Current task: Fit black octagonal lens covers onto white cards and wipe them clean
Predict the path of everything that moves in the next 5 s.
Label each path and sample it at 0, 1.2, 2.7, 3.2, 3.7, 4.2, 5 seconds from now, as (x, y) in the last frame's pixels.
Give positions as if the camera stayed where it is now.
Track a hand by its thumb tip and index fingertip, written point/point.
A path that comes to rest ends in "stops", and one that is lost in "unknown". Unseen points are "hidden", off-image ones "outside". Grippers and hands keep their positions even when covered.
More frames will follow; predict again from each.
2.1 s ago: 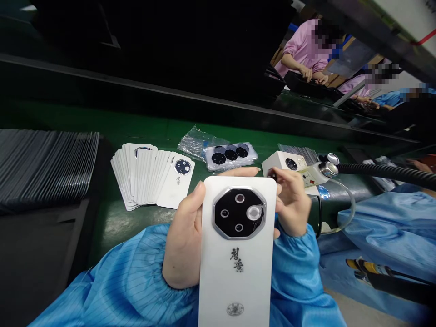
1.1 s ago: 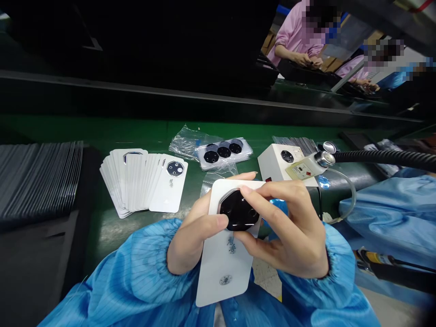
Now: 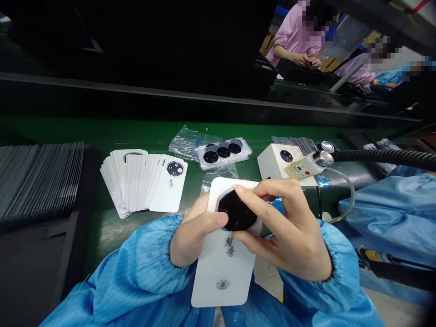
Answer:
white card with black lettering: (227, 243) (242, 239) (303, 266) (295, 265) (294, 264) (294, 264) (287, 257)
black octagonal lens cover: (237, 210) (252, 208) (320, 227) (313, 225) (311, 223) (311, 226) (300, 218)
left hand: (236, 212)/(254, 197) (241, 213)/(244, 187) (304, 227)/(315, 198) (296, 225)/(307, 192) (296, 221)/(306, 194) (298, 226)/(310, 200) (293, 218)/(285, 184)
right hand: (237, 225)/(238, 190) (249, 222)/(268, 200) (321, 244)/(351, 212) (319, 238)/(343, 207) (315, 233)/(338, 206) (316, 235)/(343, 208) (301, 232)/(328, 201)

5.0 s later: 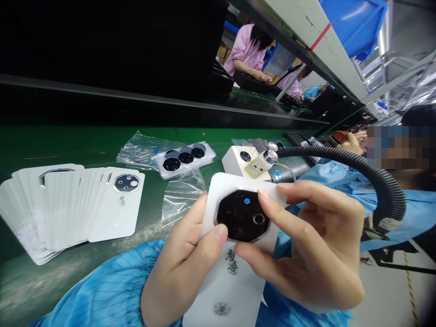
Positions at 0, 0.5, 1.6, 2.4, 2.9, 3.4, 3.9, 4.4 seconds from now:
white card with black lettering: (232, 256) (231, 256) (233, 243) (233, 239) (233, 240) (236, 248) (233, 237) (234, 232)
black octagonal lens cover: (243, 215) (241, 213) (238, 206) (236, 204) (237, 206) (240, 208) (235, 211) (235, 211)
left hand: (235, 217)/(234, 185) (238, 217)/(236, 184) (242, 216)/(225, 183) (239, 212)/(226, 188) (250, 215)/(229, 189) (251, 218)/(237, 191) (240, 216)/(234, 196) (237, 217)/(231, 196)
right hand: (245, 228)/(260, 196) (240, 232)/(259, 194) (259, 204)/(266, 214) (255, 211)/(257, 213) (260, 211)/(263, 218) (274, 221)/(269, 227) (254, 222)/(268, 230) (253, 219)/(268, 229)

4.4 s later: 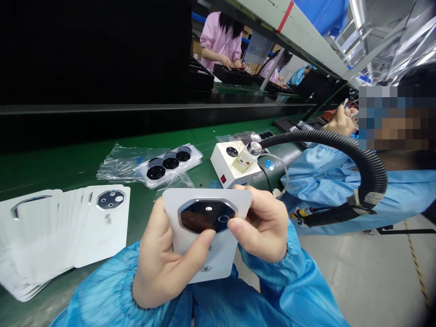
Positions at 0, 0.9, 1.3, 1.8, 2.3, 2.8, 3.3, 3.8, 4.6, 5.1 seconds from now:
white card with black lettering: (206, 238) (192, 256) (191, 256) (168, 218) (167, 263) (159, 277) (199, 215) (205, 220) (209, 232) (205, 236)
black octagonal lens cover: (207, 215) (202, 202) (204, 205) (170, 174) (202, 216) (202, 231) (199, 213) hidden hidden hidden
small white wiping cloth: hidden hidden hidden (215, 212) (227, 217) (255, 228) (238, 215) (235, 218) (231, 235) (241, 244)
left hand: (211, 220)/(200, 200) (212, 221)/(208, 189) (210, 221)/(214, 188) (171, 184)/(171, 165) (199, 215)/(208, 170) (202, 229)/(220, 184) (204, 219)/(182, 195) (207, 220)/(220, 215) (204, 232)/(221, 228) (196, 244)/(218, 231)
right hand: (226, 221)/(243, 228) (233, 200)/(223, 211) (235, 211)/(226, 220) (217, 199)/(217, 200) (215, 199)/(213, 198) (257, 209)/(256, 207) (223, 217)/(240, 211) (222, 218)/(221, 218) (224, 231)/(213, 227) (230, 236)/(222, 233)

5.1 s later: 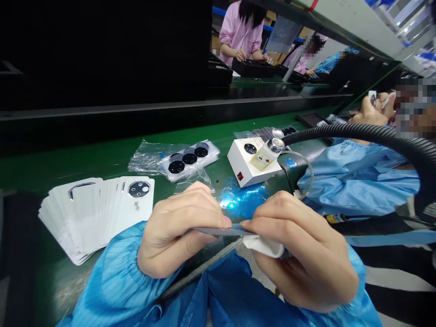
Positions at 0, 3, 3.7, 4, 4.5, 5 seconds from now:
white card with black lettering: (225, 233) (206, 225) (199, 219) (196, 236) (193, 242) (182, 252)
black octagonal lens cover: hidden hidden (200, 185) (207, 192) (209, 201) (205, 208)
small white wiping cloth: (263, 245) (219, 221) (237, 219) (233, 228) (225, 246) (211, 277)
left hand: (216, 239)/(239, 230) (215, 237)/(211, 245) (190, 181)/(183, 168) (192, 185)/(192, 169) (200, 189)/(199, 172) (203, 192)/(207, 177)
right hand: (251, 236)/(242, 231) (205, 222)/(209, 228) (247, 187)/(231, 196) (231, 189)/(224, 167) unknown

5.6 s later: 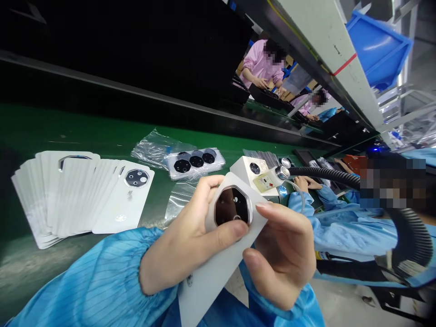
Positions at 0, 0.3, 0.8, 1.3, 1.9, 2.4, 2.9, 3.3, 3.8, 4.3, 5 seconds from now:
white card with black lettering: (215, 253) (214, 252) (215, 254) (236, 247) (246, 265) (245, 266) (246, 267) (237, 257) (194, 197) (200, 253) (225, 326)
black octagonal lens cover: (232, 208) (232, 210) (232, 211) (245, 214) (249, 226) (249, 226) (249, 224) (242, 216) (191, 169) (201, 214) (217, 274)
left hand: (250, 214)/(236, 182) (248, 218)/(234, 185) (245, 215)/(229, 179) (247, 227)/(237, 210) (240, 244)/(247, 262) (241, 246)/(241, 269) (249, 247)/(271, 249) (241, 229)/(236, 237) (181, 169)/(185, 170) (194, 192)/(192, 203) (224, 247)/(209, 260)
right hand: (247, 254)/(266, 208) (254, 257)/(268, 209) (255, 251)/(275, 197) (271, 212)/(245, 203) (275, 220)/(254, 209) (278, 222)/(261, 208) (277, 222)/(258, 209) (261, 210)/(247, 200) (197, 166)/(194, 173) (217, 222)/(217, 235) (231, 294)/(246, 298)

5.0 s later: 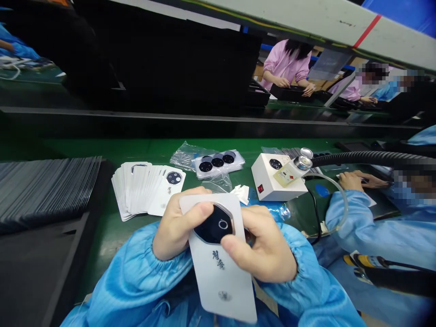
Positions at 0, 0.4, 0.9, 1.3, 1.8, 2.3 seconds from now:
white card with black lettering: (218, 258) (233, 282) (231, 307) (212, 277) (222, 136) (230, 139)
black octagonal lens cover: (213, 223) (228, 255) (231, 241) (211, 232) (233, 127) (233, 143)
left hand: (214, 199)/(209, 215) (220, 239)/(210, 259) (230, 270)/(231, 282) (213, 252)/(215, 260) (176, 205)/(177, 194) (202, 236)/(203, 228)
right hand: (222, 236)/(236, 245) (241, 248)/(254, 266) (239, 225)/(232, 231) (218, 233)/(216, 243) (226, 131)/(223, 137) (234, 193)/(236, 189)

